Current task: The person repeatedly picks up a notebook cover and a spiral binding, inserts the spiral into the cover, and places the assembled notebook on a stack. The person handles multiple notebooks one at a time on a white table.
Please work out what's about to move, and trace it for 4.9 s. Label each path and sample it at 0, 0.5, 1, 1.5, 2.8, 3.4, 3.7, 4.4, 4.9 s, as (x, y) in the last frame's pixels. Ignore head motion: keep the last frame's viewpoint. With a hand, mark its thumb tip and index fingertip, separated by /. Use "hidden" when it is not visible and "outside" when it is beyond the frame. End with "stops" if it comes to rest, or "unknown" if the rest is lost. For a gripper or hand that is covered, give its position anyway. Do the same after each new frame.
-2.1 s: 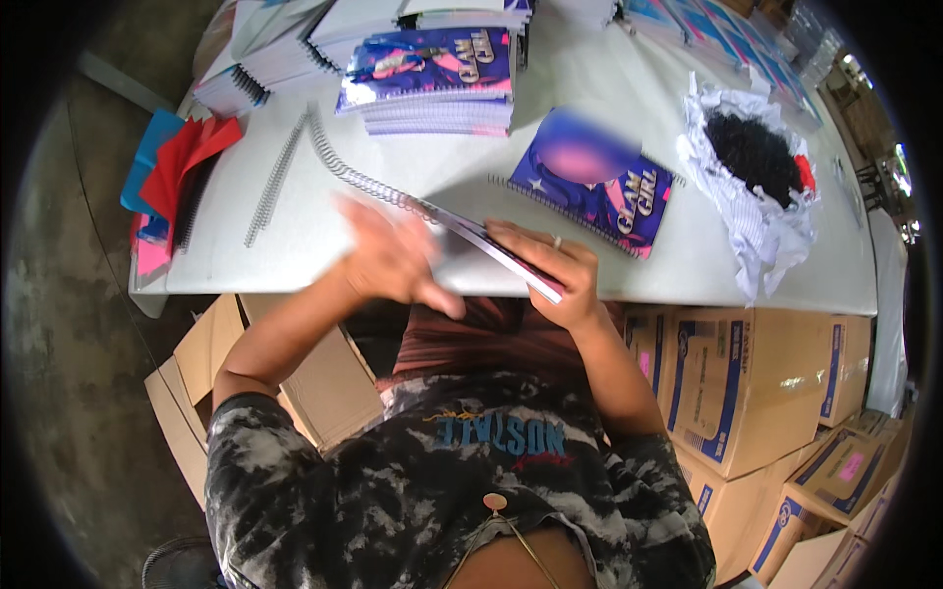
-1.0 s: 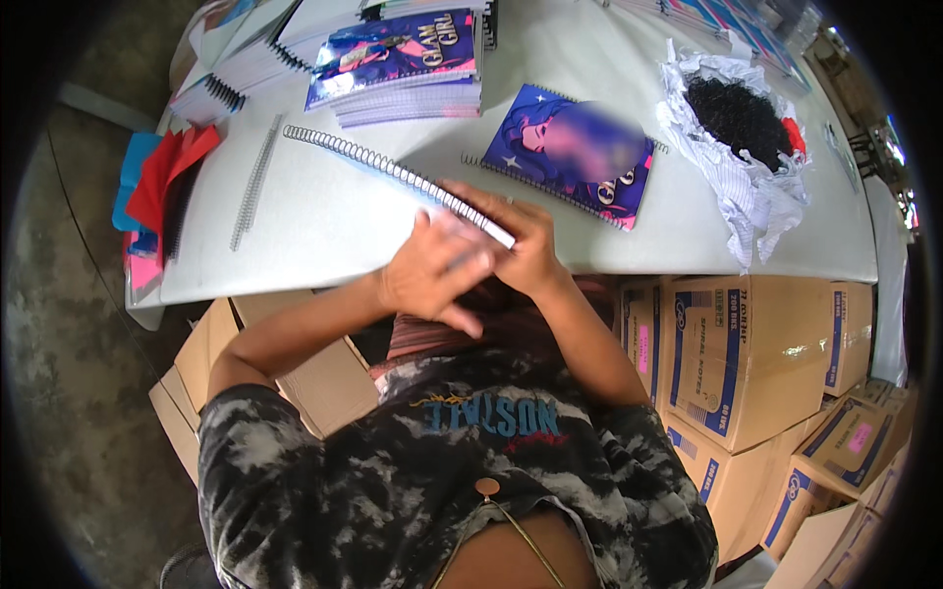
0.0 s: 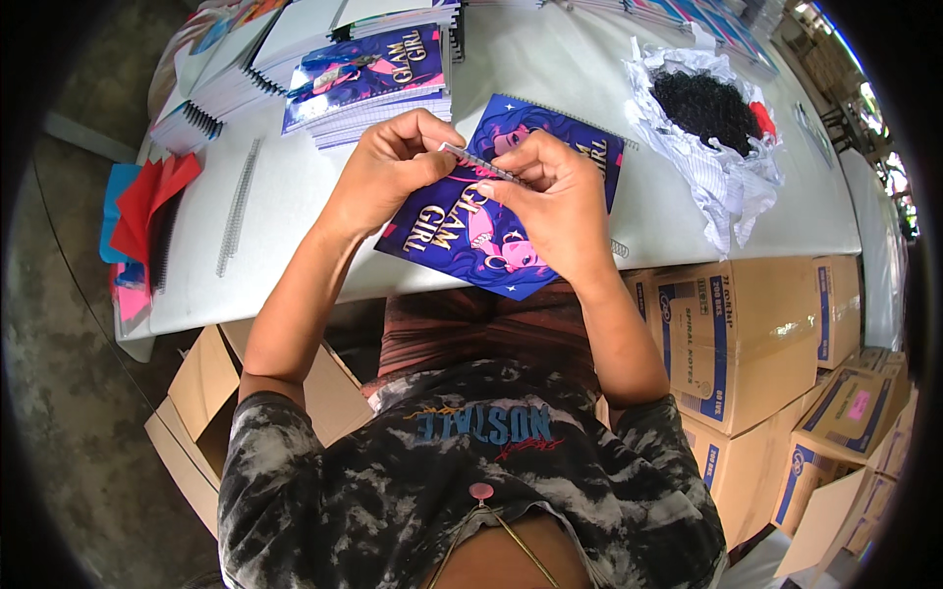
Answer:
purple Glam Girl notebook: (474, 228) (558, 135) (549, 142) stops
purple Glam Girl notebook: (365, 74) (365, 74) (365, 74) (370, 71) (461, 181) (462, 176) (460, 179) (451, 195) (435, 231)
black spiral coil: (528, 191) (568, 84) (565, 102) stops
black spiral coil: (236, 208) (236, 208) (236, 208) (236, 208) (239, 196) (292, 203) (262, 204) (277, 202) (279, 187)
left hand: (451, 157)/(459, 150) (502, 118)/(482, 99) (486, 185)/(478, 147) (436, 111)/(426, 83) (247, 143)/(255, 138) (331, 138)/(334, 148) (340, 147)/(344, 119) (337, 163)/(345, 136) (373, 224)/(281, 142)
right hand: (482, 188)/(502, 172) (609, 189)/(625, 164) (584, 220)/(609, 200) (594, 206)/(623, 183) (513, 187)/(510, 156) (512, 187)/(507, 158) (510, 190)/(504, 164) (505, 210)/(494, 181) (492, 238)/(471, 213)

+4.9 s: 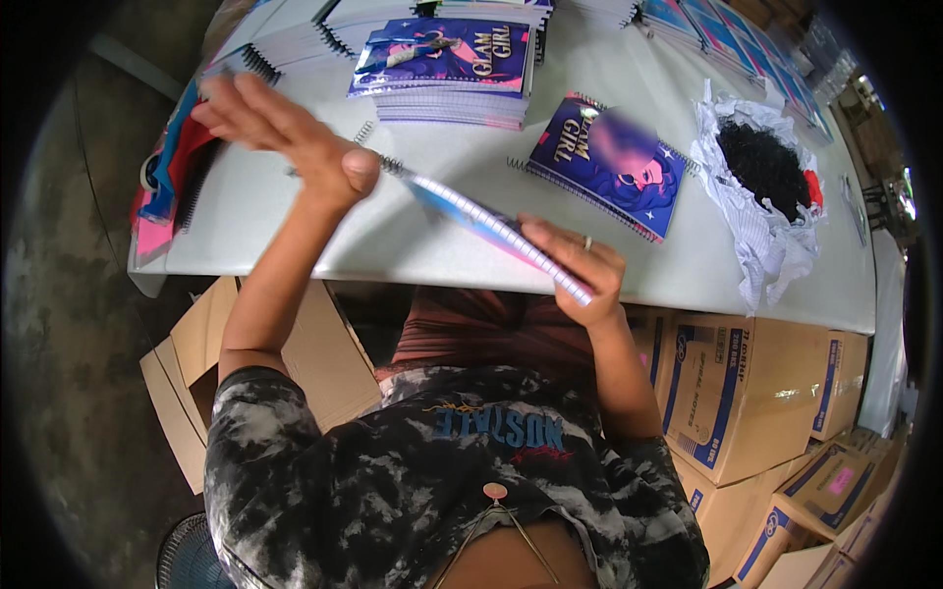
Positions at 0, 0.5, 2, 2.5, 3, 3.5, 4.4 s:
purple Glam Girl notebook: (494, 233) (510, 245) (473, 219) (521, 277) (533, 234) (614, 156) (612, 143)
purple Glam Girl notebook: (443, 57) (443, 57) (443, 57) (443, 57) (443, 57) (443, 57) (535, 153)
black spiral coil: (346, 153) (373, 157) (439, 179) (588, 232) (605, 221) (595, 198) hidden
left hand: (430, 211)/(354, 107) (447, 276)/(416, 176) (517, 338)/(532, 242) (492, 203)/(499, 179) (515, 169)/(524, 147) (546, 148)/(532, 132) (482, 117)/(494, 102)
right hand: (546, 251)/(535, 223) (548, 253)/(529, 229) (504, 255)/(498, 212) (531, 246)/(542, 189) (536, 190)/(560, 178) (643, 223)/(675, 218) (568, 141)/(576, 89)

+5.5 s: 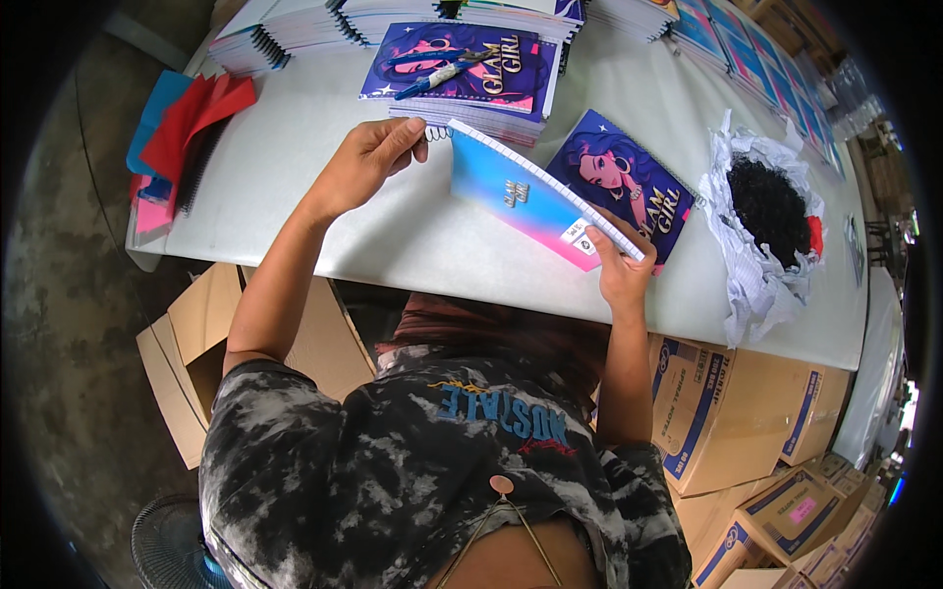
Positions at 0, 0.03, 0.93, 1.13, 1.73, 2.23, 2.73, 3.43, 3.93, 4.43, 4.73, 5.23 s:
purple Glam Girl notebook: (542, 199) (543, 199) (528, 216) (516, 220) (488, 254) (452, 257) (462, 241) (459, 207) (453, 189) (537, 275) (539, 248) (640, 193)
black spiral coil: (376, 150) (376, 150) (404, 146) (381, 150) (403, 172) (350, 191) (385, 158) (440, 170) (463, 173) (595, 241) (605, 237) (679, 151)
left hand: (422, 122)/(421, 159) (422, 119)/(421, 158) (432, 159)/(450, 112) (464, 216)/(448, 117) (437, 258)/(398, 153) (431, 311)/(389, 205) (447, 320)/(444, 227) (472, 341)/(498, 271) (490, 332)/(491, 226) (527, 183)/(536, 179) (536, 183)/(545, 175) (603, 148)/(591, 111)
right hand: (589, 230)/(590, 207) (589, 229)/(590, 206) (573, 246)/(570, 217) (563, 251)/(560, 222) (525, 283)/(527, 252) (491, 281)/(481, 252) (474, 268)/(483, 225) (489, 262)/(495, 225) (473, 250)/(489, 203) (567, 218)/(566, 216) (560, 222)/(584, 212) (689, 230)/(722, 221)

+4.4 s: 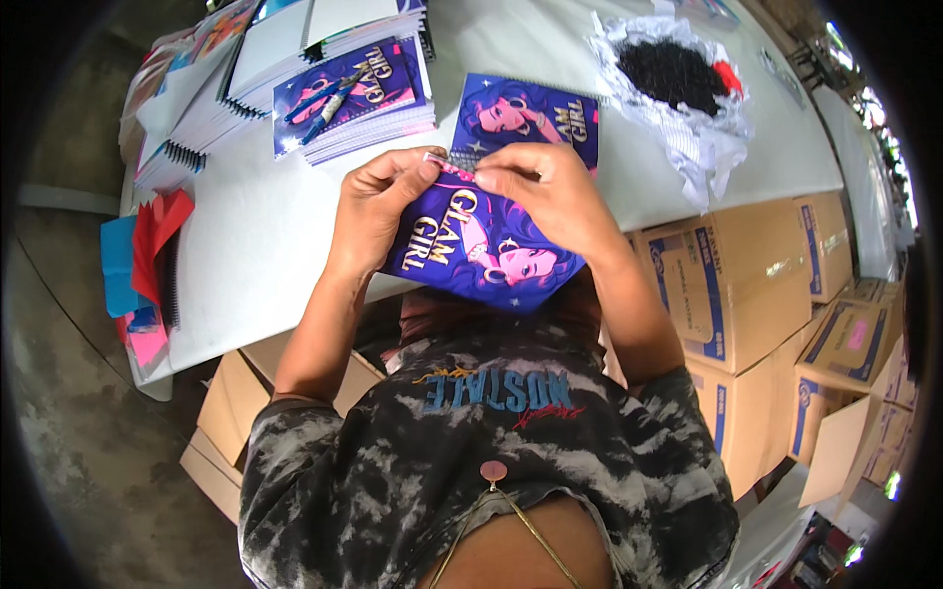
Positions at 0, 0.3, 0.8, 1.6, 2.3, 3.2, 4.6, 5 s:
purple Glam Girl notebook: (486, 239) (478, 214) (547, 124) (528, 123) stops
purple Glam Girl notebook: (343, 96) (343, 96) (343, 96) (343, 96) (415, 177) (435, 207) (442, 184) (442, 192)
black spiral coil: (516, 184) (524, 176) (560, 69) (536, 77) stops
bunch of black spiral coils: (167, 283) hidden hidden hidden hidden (166, 296) (228, 227) (228, 227)
left hand: (430, 166)/(438, 159) (439, 162)/(443, 151) (493, 102)/(468, 77) (445, 120)/(432, 89) (429, 189)/(441, 156) (183, 260)/(164, 263) (319, 183)/(326, 196) (325, 186)/(322, 154)
right hand: (480, 177)/(481, 176) (478, 184)/(493, 165) (603, 132)/(631, 109) (576, 169)/(614, 145) (462, 178)/(450, 135) (485, 210)/(475, 192) (487, 185)/(475, 163) (486, 194)/(471, 172)

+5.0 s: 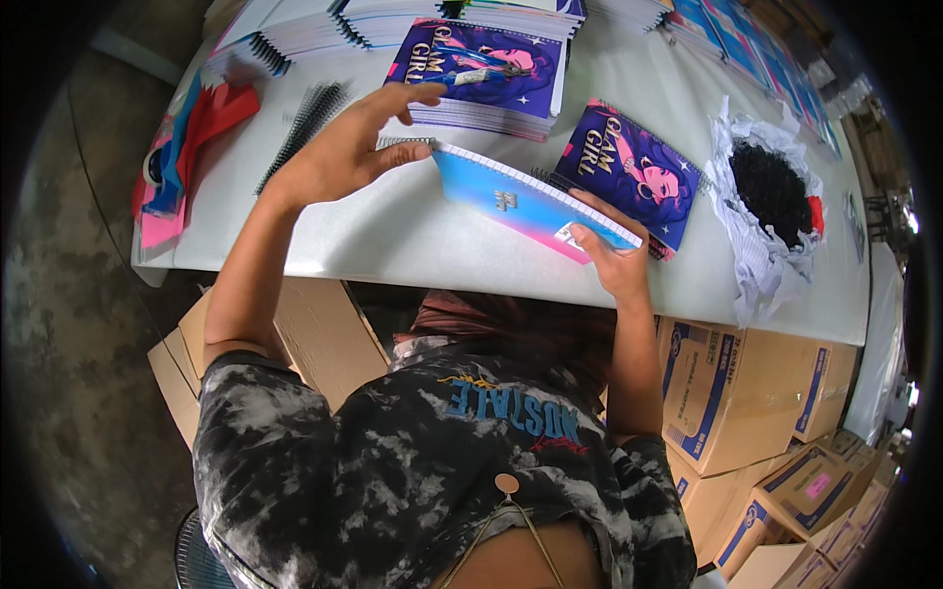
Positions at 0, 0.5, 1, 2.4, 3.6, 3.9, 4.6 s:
purple Glam Girl notebook: (530, 205) (517, 215) (505, 241) (492, 223) (551, 276) (540, 258) (639, 166)
black spiral coil: (376, 144) (374, 134) (398, 152) (429, 154) (618, 240) (608, 250) (620, 206)
left hand: (427, 149)/(438, 116) (452, 181)/(441, 97) (437, 250)/(390, 138) (478, 306)/(487, 216) (541, 205)/(553, 195) (545, 213)/(560, 200) (581, 152)/(559, 130)
right hand: (574, 227)/(570, 200) (559, 240)/(549, 209) (529, 268)/(528, 238) (515, 247)/(513, 213) (564, 215)/(566, 204) (551, 225)/(571, 214) (670, 235)/(698, 237)

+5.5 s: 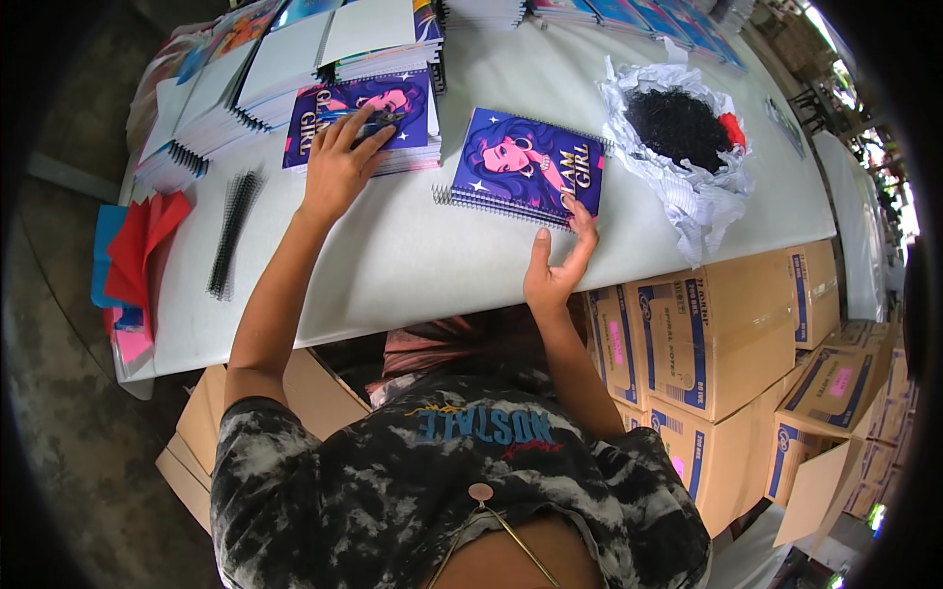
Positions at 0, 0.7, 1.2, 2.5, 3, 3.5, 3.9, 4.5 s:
purple Glam Girl notebook: (358, 118) (401, 150) (420, 225) (420, 226) (427, 212) (422, 217) (420, 227) (396, 260)
black spiral coil: hidden hidden hidden (214, 203) (288, 221) (271, 241) (281, 218) (266, 233)
blue-handled pliers: (361, 118) hidden hidden (357, 69) stops
left hand: (378, 154)/(389, 129) (306, 194)/(320, 155) (367, 239)/(357, 213) (217, 213)/(212, 221) (311, 201)/(321, 217) (297, 191)/(307, 204) (321, 204)/(321, 181) (344, 270)/(259, 210)
right hand: (546, 232)/(577, 207) (503, 176)/(506, 141) (459, 226)/(468, 214) (467, 230)/(455, 205) (471, 214)/(462, 190) (471, 221)/(459, 198) (468, 236)/(453, 213) (447, 270)/(430, 248)

